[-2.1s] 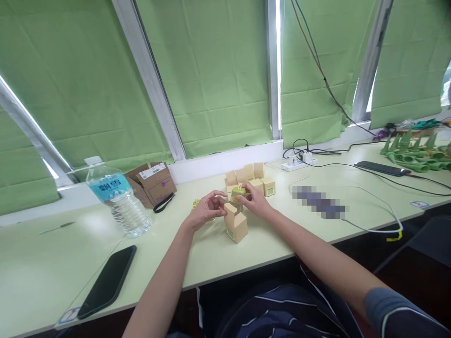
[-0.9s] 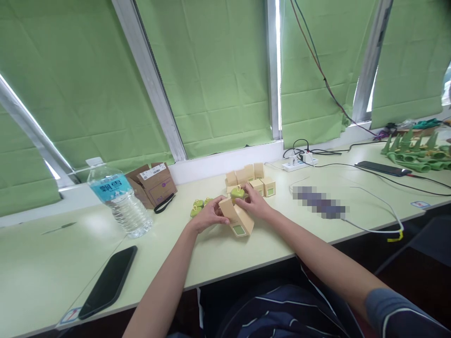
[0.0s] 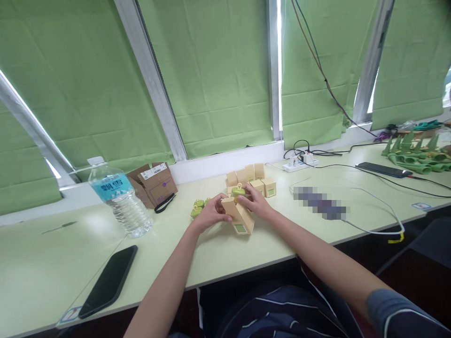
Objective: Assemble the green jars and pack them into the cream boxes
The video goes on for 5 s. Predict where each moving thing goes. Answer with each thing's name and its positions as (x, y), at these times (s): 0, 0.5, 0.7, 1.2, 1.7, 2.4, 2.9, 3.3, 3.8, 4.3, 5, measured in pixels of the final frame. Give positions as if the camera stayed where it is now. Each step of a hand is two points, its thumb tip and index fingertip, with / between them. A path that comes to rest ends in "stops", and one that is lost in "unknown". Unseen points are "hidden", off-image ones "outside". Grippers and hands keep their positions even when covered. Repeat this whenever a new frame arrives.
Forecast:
left hand: (233, 221)/(228, 204) (237, 223)/(231, 207) (236, 224)/(230, 207) (235, 220)/(228, 205) (235, 218)/(228, 205) (235, 216)/(228, 204) (232, 206)/(230, 200) (230, 207)/(229, 206) (231, 206)/(231, 205) (228, 198)/(234, 201) (232, 203)/(232, 203)
right hand: (238, 198)/(237, 193) (237, 199)/(238, 192) (237, 197)/(239, 190) (237, 197)/(238, 191) (238, 200)/(240, 197) (237, 203)/(237, 203) (237, 202)/(234, 199) (238, 202)/(234, 203) stops

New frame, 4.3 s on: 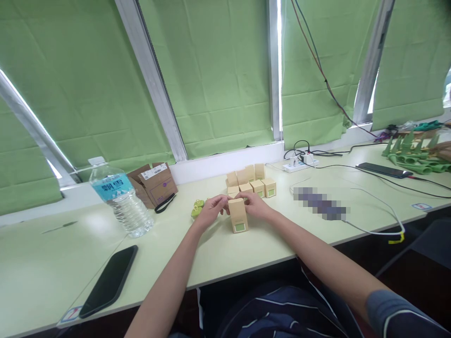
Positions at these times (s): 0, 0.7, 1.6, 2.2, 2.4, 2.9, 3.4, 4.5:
left hand: (228, 198)/(234, 201) (232, 203)/(233, 203) (233, 205)/(231, 212) (232, 203)/(230, 211) (232, 204)/(230, 212) (232, 205)/(232, 211) (233, 207)/(232, 214) (239, 221)/(234, 207)
right hand: (237, 206)/(234, 205) (237, 205)/(234, 205) (236, 202)/(239, 208) (236, 203)/(239, 207) (236, 203)/(239, 207) (236, 204)/(238, 209) (236, 206)/(244, 215) (234, 212)/(233, 212)

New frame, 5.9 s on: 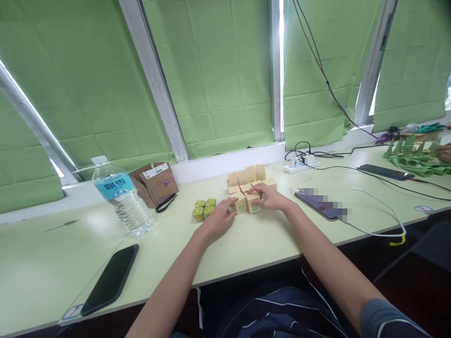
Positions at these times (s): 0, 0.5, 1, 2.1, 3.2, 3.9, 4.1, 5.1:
cream box with green label: (233, 179) (233, 179) (235, 178) (233, 192) (238, 213) stops
small green jar: (209, 211) (209, 211) (209, 211) (209, 211) (211, 211) (210, 211) (210, 212) (224, 197)
left hand: (236, 213)/(239, 200) (236, 215)/(239, 198) (230, 180)/(233, 177) (227, 183)/(227, 180) (215, 211)/(214, 204) (211, 218)/(210, 211) (211, 219)/(212, 211) (228, 200)/(225, 191)
right hand: (252, 203)/(248, 194) (252, 199)/(250, 193) (246, 201)/(254, 208) (249, 189)/(252, 196) (240, 203)/(239, 199) (239, 215)/(239, 206) (239, 216)/(239, 204) (239, 223)/(236, 206)

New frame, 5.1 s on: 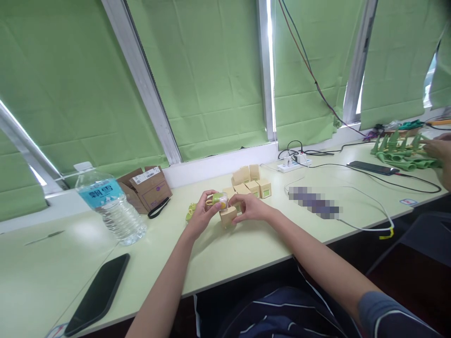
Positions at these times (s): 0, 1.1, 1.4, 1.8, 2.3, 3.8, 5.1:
left hand: (221, 203)/(218, 194) (224, 205)/(218, 195) (224, 204)/(223, 196) (224, 205)/(226, 198) (224, 206)/(228, 202) (222, 204)/(226, 206) (227, 212)/(224, 208)
right hand: (233, 226)/(230, 208) (233, 226)/(229, 208) (233, 225)/(231, 207) (233, 224)/(232, 206) (233, 223)/(233, 206) (232, 220)/(232, 204) (238, 198)/(235, 208)

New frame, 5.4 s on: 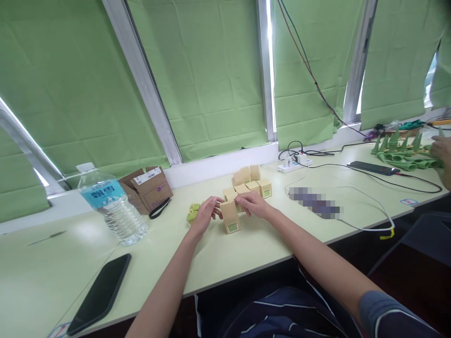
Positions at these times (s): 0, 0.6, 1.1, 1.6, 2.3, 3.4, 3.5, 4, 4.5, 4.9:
cream box with green label: (230, 218) (230, 219) (230, 219) (230, 220) (230, 220) (231, 220) (232, 220) (235, 217) (238, 212) (236, 211)
left hand: (217, 198)/(224, 203) (224, 203)/(228, 205) (224, 205)/(228, 205) (225, 206)/(228, 205) (225, 207)/(229, 208) (235, 222)/(232, 210) (235, 222)/(231, 209) (235, 217)/(234, 210) (236, 213)/(235, 202) (230, 211)/(231, 200)
right hand: (236, 199)/(236, 210) (233, 203)/(231, 200) (232, 205)/(233, 205) (233, 205)/(231, 205) (233, 207)/(231, 207) (233, 209)/(230, 209) (233, 208)/(230, 209) (231, 217)/(230, 206) (233, 211)/(232, 202) (234, 200)/(232, 199)

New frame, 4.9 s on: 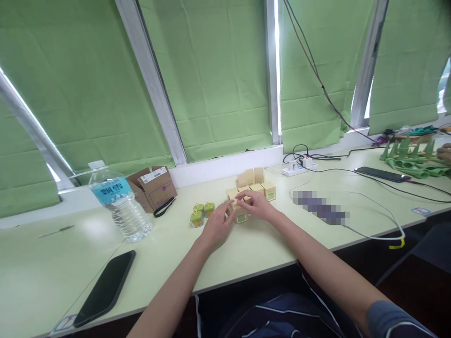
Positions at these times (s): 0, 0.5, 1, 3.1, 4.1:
cream box with green label: (242, 180) (242, 180) (241, 181) (213, 202) (225, 217)
small green jar: (197, 219) hidden hidden hidden (209, 198)
left hand: (234, 212)/(235, 202) (208, 208)/(210, 201) (213, 213)/(212, 203) (208, 211)/(209, 201) (214, 199)/(205, 186)
right hand: (238, 202)/(236, 200) (245, 189)/(242, 188) (242, 176)/(236, 169) (236, 196)/(232, 191) (225, 207)/(219, 197)

